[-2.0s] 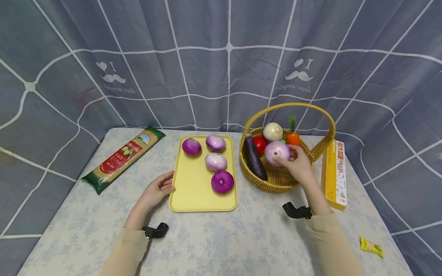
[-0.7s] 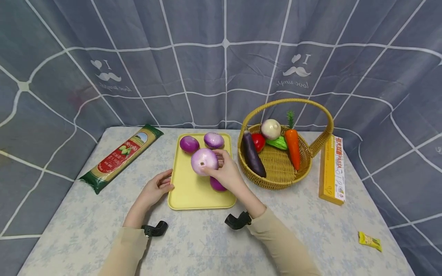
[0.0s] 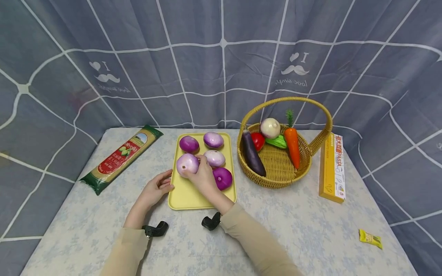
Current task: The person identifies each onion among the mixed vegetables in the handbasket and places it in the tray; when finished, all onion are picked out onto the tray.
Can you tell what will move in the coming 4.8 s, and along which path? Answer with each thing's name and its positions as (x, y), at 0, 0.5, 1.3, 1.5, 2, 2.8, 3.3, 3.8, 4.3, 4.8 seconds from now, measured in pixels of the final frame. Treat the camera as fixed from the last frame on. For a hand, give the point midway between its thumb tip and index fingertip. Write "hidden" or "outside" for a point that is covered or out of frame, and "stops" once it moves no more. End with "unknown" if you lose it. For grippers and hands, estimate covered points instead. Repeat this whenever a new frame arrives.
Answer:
right hand: (187, 164) (187, 163) (195, 165) (204, 163) (248, 145) (273, 124) (268, 126) (271, 128) stops

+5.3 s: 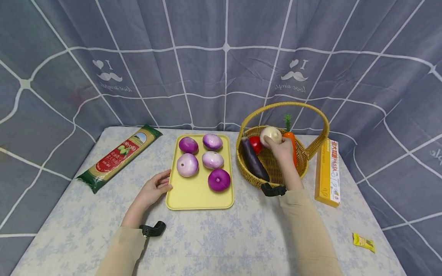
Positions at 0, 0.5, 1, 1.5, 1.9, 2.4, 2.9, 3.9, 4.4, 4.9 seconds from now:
white onion: (270, 136) (257, 148) (219, 169) (195, 184) (190, 189) stops
left hand: (169, 178) (168, 177) (168, 177) (168, 177) (168, 177) (168, 177) (168, 177) (168, 178) (158, 173) (167, 159)
right hand: (271, 137) (259, 149) (220, 169) (195, 181) (189, 189) (187, 187) (189, 185) (220, 187) (261, 179) (281, 167)

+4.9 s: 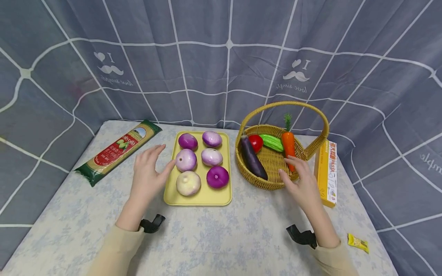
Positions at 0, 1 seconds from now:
left hand: (167, 154) (186, 157)
right hand: (280, 166) (273, 159)

